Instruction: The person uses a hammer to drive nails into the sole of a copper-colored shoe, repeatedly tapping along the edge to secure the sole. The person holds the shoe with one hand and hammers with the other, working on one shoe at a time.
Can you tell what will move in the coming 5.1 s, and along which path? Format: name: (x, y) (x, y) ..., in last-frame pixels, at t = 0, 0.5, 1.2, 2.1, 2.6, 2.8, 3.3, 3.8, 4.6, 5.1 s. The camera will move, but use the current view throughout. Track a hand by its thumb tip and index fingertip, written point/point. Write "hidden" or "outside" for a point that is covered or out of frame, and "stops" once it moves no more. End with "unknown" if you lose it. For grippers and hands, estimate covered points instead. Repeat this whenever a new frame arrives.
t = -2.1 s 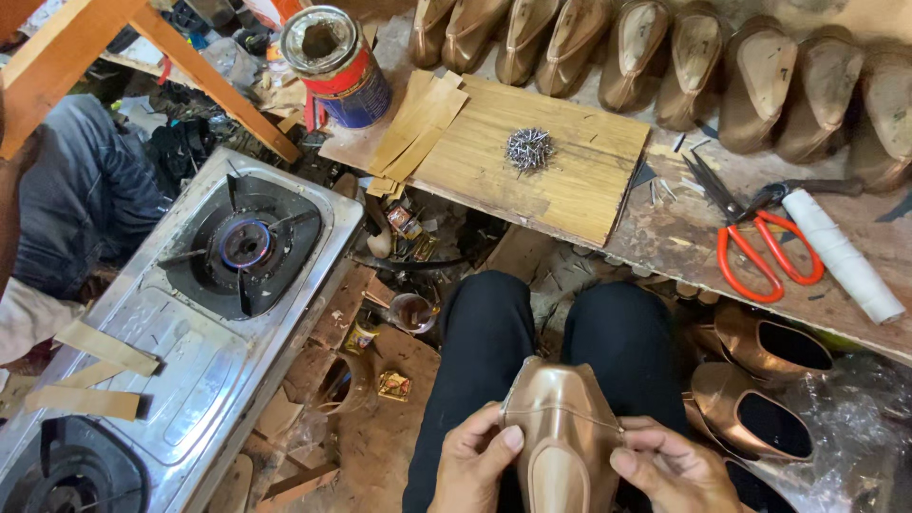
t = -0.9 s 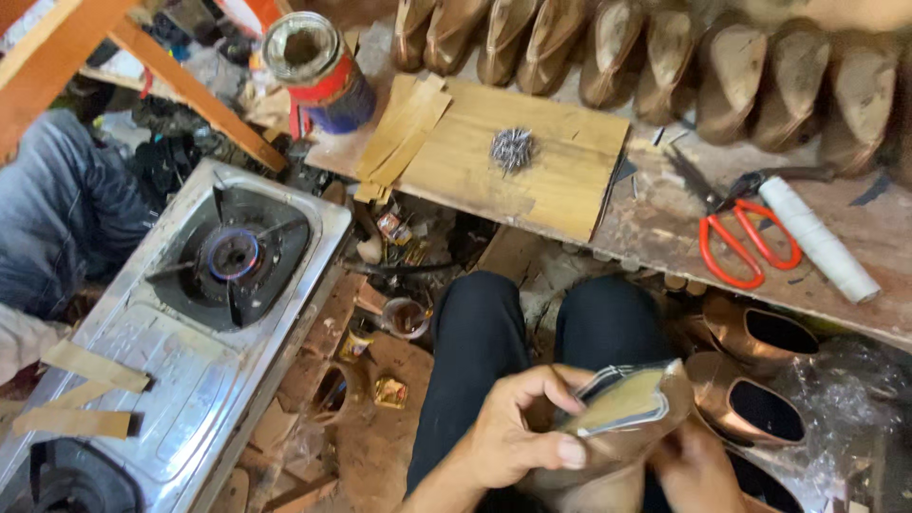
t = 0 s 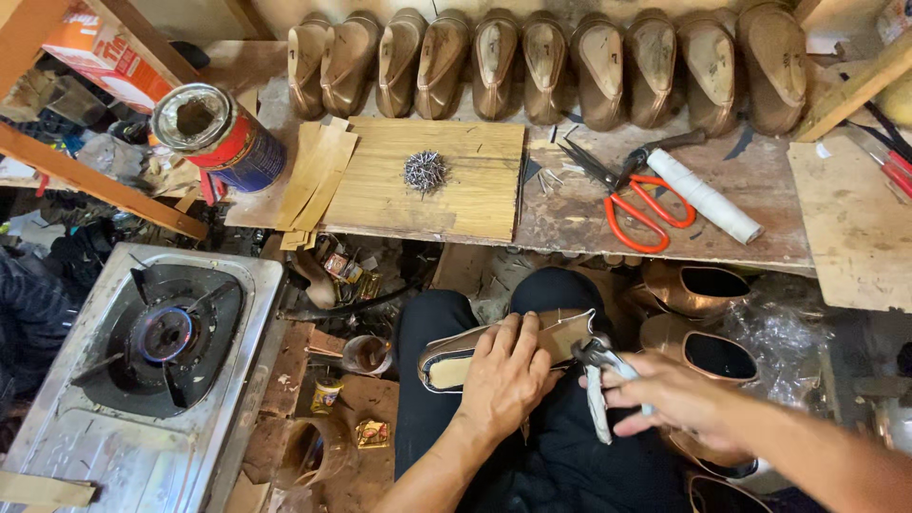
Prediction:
copper-colored shoe on a last: (506, 351) (497, 337) (507, 334) (507, 338) (507, 327) (515, 326) (509, 328) (508, 327) (503, 339) (523, 318)
lasting pliers with white-wrapped handles: (601, 373) (577, 323) (597, 334) (583, 347) (577, 331) (577, 329) (617, 305) (617, 312) (657, 334) (566, 393)
left hand: (555, 377)/(538, 351) (544, 353)/(529, 332) (556, 357)/(544, 331) (552, 360)/(539, 344) (554, 350)/(535, 330) (559, 354)/(545, 330) (555, 356)/(538, 335) (556, 354)/(536, 332) (580, 348)/(566, 298) (470, 364)/(452, 324)
right hand: (613, 384)/(593, 371) (569, 340)/(567, 340) (590, 357)/(610, 363) (583, 355)/(577, 356) (581, 351)/(572, 316) (593, 361)/(589, 331) (592, 336)/(604, 343) (604, 332)/(602, 341) (643, 335)/(649, 299) (555, 411)/(545, 391)

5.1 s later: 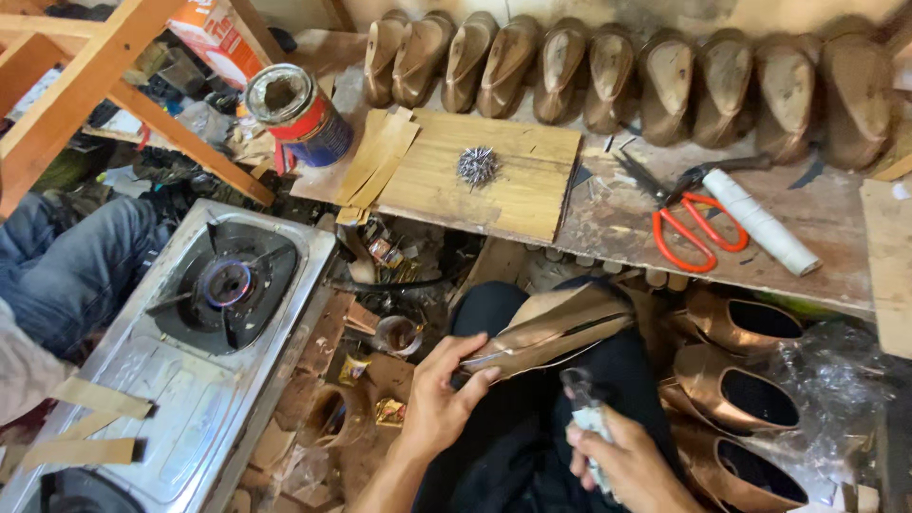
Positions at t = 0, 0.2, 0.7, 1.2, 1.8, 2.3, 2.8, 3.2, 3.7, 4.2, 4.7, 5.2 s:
copper-colored shoe on a last: (553, 331) (539, 336) (539, 346) (525, 326) (533, 322) (529, 320) (530, 315) (531, 315) (518, 319) (546, 370) (366, 299) (226, 282)
lasting pliers with white-wrapped handles: (587, 416) (534, 418) (537, 434) (526, 394) (545, 397) (533, 372) (552, 365) (553, 392) (563, 355) (656, 352) (452, 315) (260, 263)
left hand: (494, 367)/(482, 326) (479, 380)/(471, 346) (482, 413)/(487, 381) (478, 382)/(477, 348) (486, 376)/(495, 340) (486, 351)/(488, 333) (486, 350)/(485, 326) (476, 352)/(479, 309) (468, 360)/(468, 317) (431, 350)/(419, 302) (443, 372)/(430, 343) (414, 380)/(391, 343)
right hand: (573, 431)/(566, 410) (531, 440)/(525, 428) (538, 460)/(529, 411) (531, 417)/(532, 397) (548, 412)/(548, 406) (545, 394)/(556, 393) (541, 376)/(545, 357) (527, 379)/(530, 370) (557, 362)/(572, 366) (617, 383)/(615, 349) (433, 320)/(422, 285) (265, 279)/(253, 253)

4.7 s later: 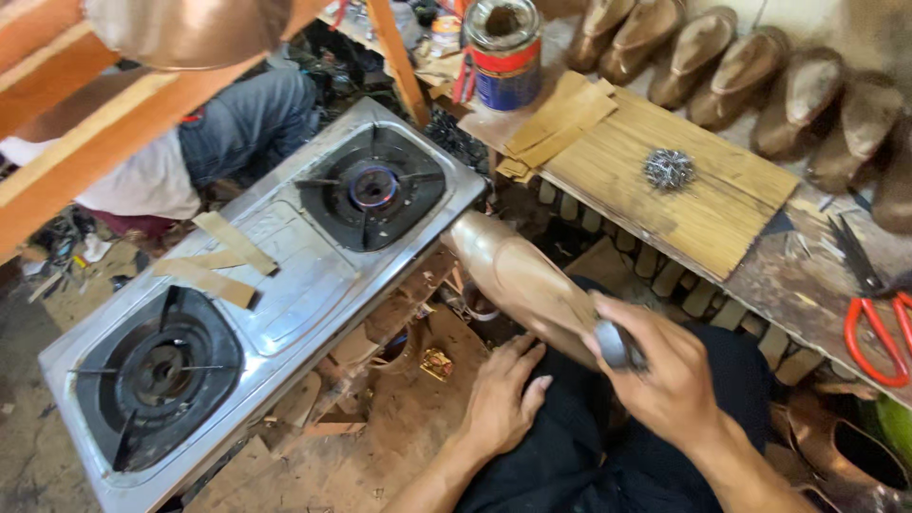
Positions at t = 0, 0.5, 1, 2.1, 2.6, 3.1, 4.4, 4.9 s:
copper-colored shoe on a last: (530, 288) (396, 211) (573, 393) (632, 439) (634, 427) (675, 465) (667, 485) (688, 499)
lasting pliers with white-wrapped handles: (618, 346) (433, 206) (674, 446) (750, 386) (733, 234) (732, 425) (737, 458) (759, 494)
left hand: (545, 383)/(540, 348) (520, 379)/(502, 330) (576, 357)/(557, 298) (648, 417)/(649, 371) (655, 404)/(649, 356) (699, 448)/(697, 368) (701, 445)/(708, 398) (733, 456)/(734, 410)
right hand: (590, 340)/(602, 302) (431, 223)/(431, 194) (651, 456)/(649, 442) (760, 417)/(755, 409) (722, 244)/(737, 255) (764, 466)/(741, 434) (777, 505)/(754, 441) outside/(758, 494)

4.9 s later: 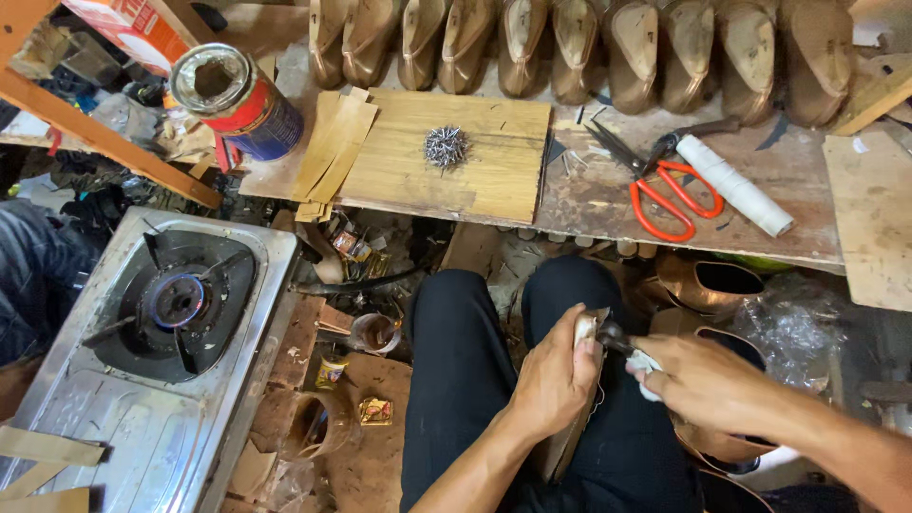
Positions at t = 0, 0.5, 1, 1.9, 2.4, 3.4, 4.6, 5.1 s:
lasting pliers with white-wrapped handles: (631, 356) (598, 340) (619, 344) (608, 348) (621, 355) (620, 362) (618, 377) (599, 385)
left hand: (588, 343)/(578, 304) (562, 330)/(566, 298) (586, 342)/(577, 306) (575, 331)/(576, 301) (587, 344)/(581, 312) (582, 349)/(581, 320) (576, 368)/(577, 333) (559, 370)/(568, 329)
right hand: (637, 374)/(632, 355) (614, 367)/(595, 315) (652, 371)/(623, 326) (626, 372)/(614, 326) (637, 388)/(619, 334) (636, 395)/(616, 352) (639, 412)/(625, 383) (612, 410)/(604, 375)

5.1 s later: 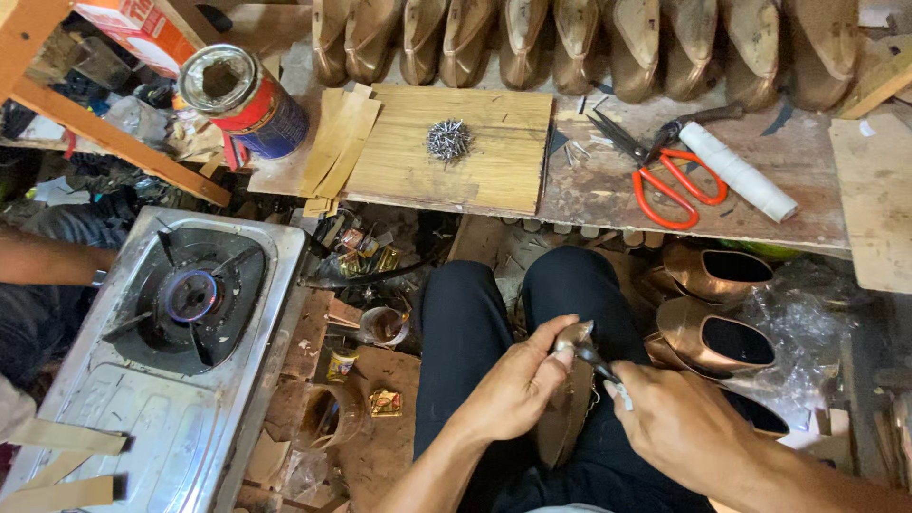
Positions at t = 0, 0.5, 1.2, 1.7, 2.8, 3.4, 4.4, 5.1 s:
copper-colored shoe on a last: (567, 395) (553, 385) (555, 375) (552, 373) (549, 373) (549, 370) (544, 364) (535, 364)
lasting pliers with white-wrapped handles: (604, 373) (574, 379) hidden hidden hidden hidden hidden hidden
hammer with white-wrapped handle: (731, 167) (731, 167) (713, 151) (638, 327) (640, 361) (651, 396) (585, 312) (777, 192)
left hand: (563, 359)/(572, 319) (530, 360)/(541, 325) (508, 278)/(561, 291) (497, 279)/(561, 289) (491, 278)/(559, 285) (482, 278)/(556, 283) (482, 275)/(538, 276) (532, 297)/(522, 278)
right hand: (617, 398)/(609, 364) (593, 414)/(584, 371) (702, 164)/(711, 131) (607, 337)/(600, 298) (609, 370)/(608, 332) (647, 398)/(627, 354) (587, 347)/(591, 313) (758, 218)/(780, 182)

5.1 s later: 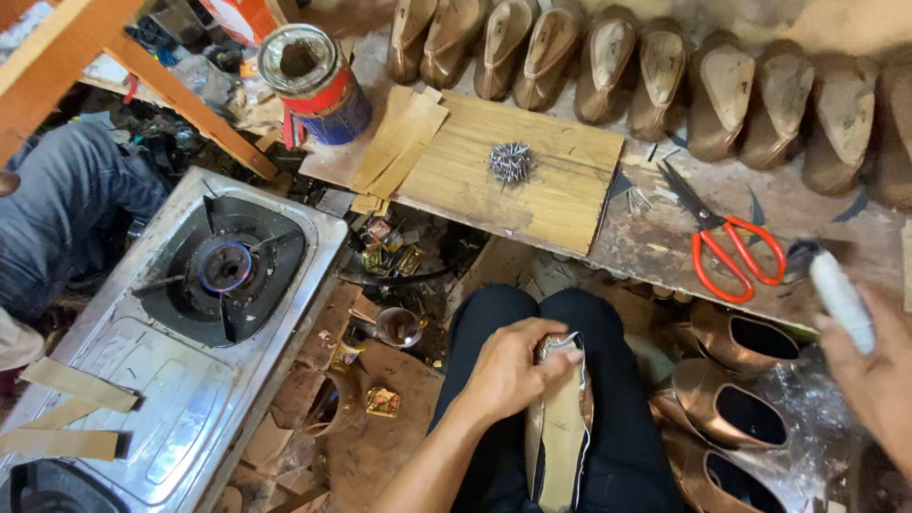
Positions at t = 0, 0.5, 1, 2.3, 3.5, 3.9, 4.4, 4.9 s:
copper-colored shoe on a last: (560, 423) (560, 424) (563, 420) (609, 454) (589, 436) (584, 384) (548, 376) (577, 424)
lasting pliers with white-wrapped handles: hidden hidden outside (664, 456) (633, 440) (626, 368) (571, 368) (634, 435)
hammer with white-wrapped handle: (841, 296) (881, 329) stops
left hand: (570, 355)/(560, 329) (558, 355)/(561, 334) (571, 385)/(568, 341) (630, 472)/(622, 408) (608, 448)/(594, 389) (597, 399)/(579, 326) (532, 363)/(550, 329) (586, 433)/(580, 371)
right hand: (816, 319)/(846, 288) (617, 496)/(606, 472) outside/(588, 484) (668, 489)/(650, 434) (641, 466)/(631, 416) (663, 407)/(641, 347) (598, 410)/(589, 347) (646, 471)/(606, 423)

